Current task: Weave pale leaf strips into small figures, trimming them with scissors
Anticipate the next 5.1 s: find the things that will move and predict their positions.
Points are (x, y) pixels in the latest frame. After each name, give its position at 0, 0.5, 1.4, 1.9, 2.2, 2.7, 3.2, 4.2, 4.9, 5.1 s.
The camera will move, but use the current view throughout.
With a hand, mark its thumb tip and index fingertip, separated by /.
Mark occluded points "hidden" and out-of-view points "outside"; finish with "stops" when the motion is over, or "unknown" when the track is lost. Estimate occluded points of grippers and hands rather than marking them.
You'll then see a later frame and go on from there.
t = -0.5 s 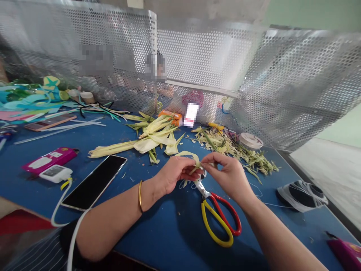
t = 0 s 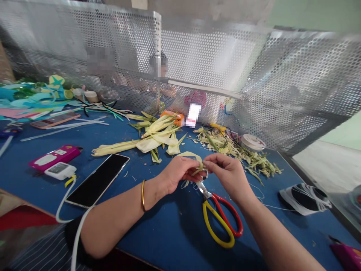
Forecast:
pale woven leaf strip figure: (200, 166) (200, 163) (205, 174) (212, 179) (210, 177) (204, 166) (203, 158) (186, 157) (188, 154) (195, 161)
white thread spool: hidden hidden hidden hidden hidden hidden hidden (213, 145) (234, 135) (236, 136)
left hand: (202, 164)/(206, 170) (208, 164)/(207, 170) (215, 183)/(211, 188) (217, 189)/(213, 194) (216, 190)/(216, 195) (212, 180)/(215, 185) (209, 167)/(209, 173) (190, 150)/(192, 156) (196, 158)/(197, 162) (202, 167)/(204, 168)
right hand: (205, 162)/(204, 165) (205, 160)/(205, 161) (203, 166)/(207, 172) (232, 146)/(233, 151) (229, 154)/(227, 159) (207, 157)/(208, 171) (209, 156)/(208, 153) (213, 149)/(218, 143) (232, 130)/(241, 127) (217, 140)/(214, 146)

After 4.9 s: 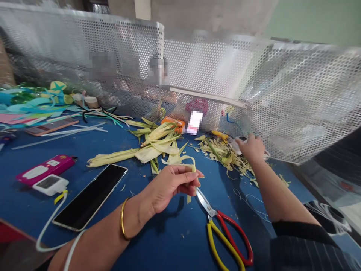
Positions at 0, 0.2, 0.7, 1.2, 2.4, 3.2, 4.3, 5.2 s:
pale woven leaf strip figure: (192, 169) (200, 177) (219, 193) (213, 192) (205, 178) (204, 180) (204, 182) (213, 210)
left hand: (201, 174)/(202, 178) (208, 185)/(210, 185) (230, 208)/(223, 214) (218, 198)/(220, 201) (210, 186)/(213, 181) (214, 187)/(215, 186) (204, 184)/(212, 183) (216, 216)/(215, 230)
right hand: (236, 139)/(245, 135) (223, 152)/(218, 157) (222, 182)/(224, 190) (223, 181)/(226, 191) (202, 197)/(199, 204) (205, 192)/(206, 201) (210, 193)/(209, 192) (207, 199)/(209, 200)

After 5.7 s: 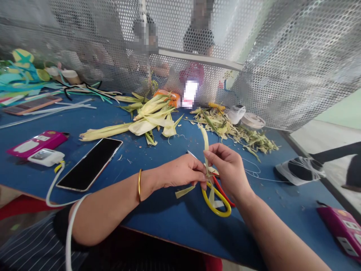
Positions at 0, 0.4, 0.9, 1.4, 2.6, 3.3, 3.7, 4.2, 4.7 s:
pale woven leaf strip figure: (208, 172) (208, 173) (201, 160) (200, 165) (194, 149) (195, 141) (196, 144) (194, 144) (197, 146)
left hand: (206, 180)/(208, 189) (210, 185)/(209, 192) (206, 148)/(206, 162) (206, 161)/(208, 170) (197, 141)/(201, 151) (201, 145)/(204, 144) (202, 147)/(206, 147) (203, 148)/(205, 149) (200, 151)/(204, 152)
right hand: (204, 151)/(208, 157) (201, 151)/(204, 157) (208, 152)/(208, 158) (208, 149)/(204, 156) (197, 156)/(200, 162) (214, 153)/(206, 150) (197, 156)/(199, 161) (200, 158)/(202, 167) (211, 144)/(206, 150)

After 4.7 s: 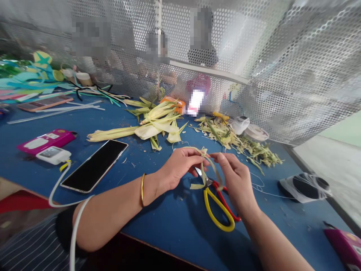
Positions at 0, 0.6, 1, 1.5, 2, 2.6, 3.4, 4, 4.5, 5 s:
pale woven leaf strip figure: (204, 155) (208, 171) (209, 175) (209, 175) (197, 163) (193, 154) (201, 164) (192, 155) (196, 160) (202, 164)
left hand: (207, 160)/(210, 161) (209, 175)/(212, 180) (208, 180)/(210, 187) (208, 181)/(210, 190) (212, 160)/(203, 167) (199, 148)/(200, 154) (216, 182)/(214, 191) (197, 149)/(201, 154) (204, 156)/(205, 161) (209, 158)/(208, 166)
right hand: (218, 154)/(212, 159) (218, 155)/(218, 156) (206, 164)/(208, 167) (207, 160)/(207, 167) (209, 160)/(204, 163) (232, 150)/(231, 147) (202, 164)/(201, 176) (196, 178)/(192, 179) (186, 182)/(184, 184) (211, 156)/(210, 164)

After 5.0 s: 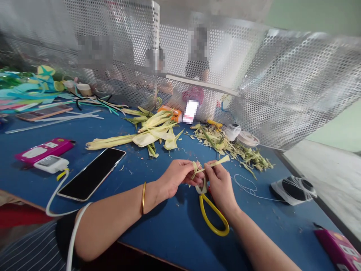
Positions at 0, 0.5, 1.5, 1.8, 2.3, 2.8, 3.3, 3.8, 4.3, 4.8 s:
left hand: (203, 164)/(203, 172) (201, 167)/(202, 172) (194, 167)/(196, 170) (206, 172)/(203, 179) (205, 172)/(203, 181) (199, 171)/(201, 176) (198, 172)/(201, 175) (195, 172)/(198, 174) stops
right hand: (205, 162)/(205, 170) (204, 161)/(205, 169) (206, 171)/(198, 173) (207, 171)/(204, 171) (203, 169)/(206, 177) (202, 170)/(205, 175) (202, 176)/(203, 179) (208, 171)/(205, 176) (237, 152)/(237, 144) unknown

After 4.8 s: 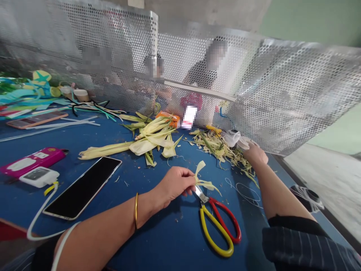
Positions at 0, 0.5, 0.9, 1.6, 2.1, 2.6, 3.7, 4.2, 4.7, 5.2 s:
pale woven leaf strip figure: (197, 179) (200, 180) (199, 181) (201, 187) (202, 185) (204, 190) (203, 188) (201, 188) (199, 181) (197, 176)
flat white tape roll: (246, 143) (246, 143) (246, 143) (246, 143) (246, 143) (246, 143) (246, 143) (245, 142) (252, 147) (272, 159)
left hand: (196, 183)/(197, 186) (198, 181)/(199, 185) (197, 184)/(199, 187) (202, 188)/(202, 191) (203, 188)/(202, 191) (203, 191)/(203, 195) (202, 190)/(202, 193) (201, 188)/(204, 190) (199, 182)/(201, 185) (196, 177)/(198, 181)

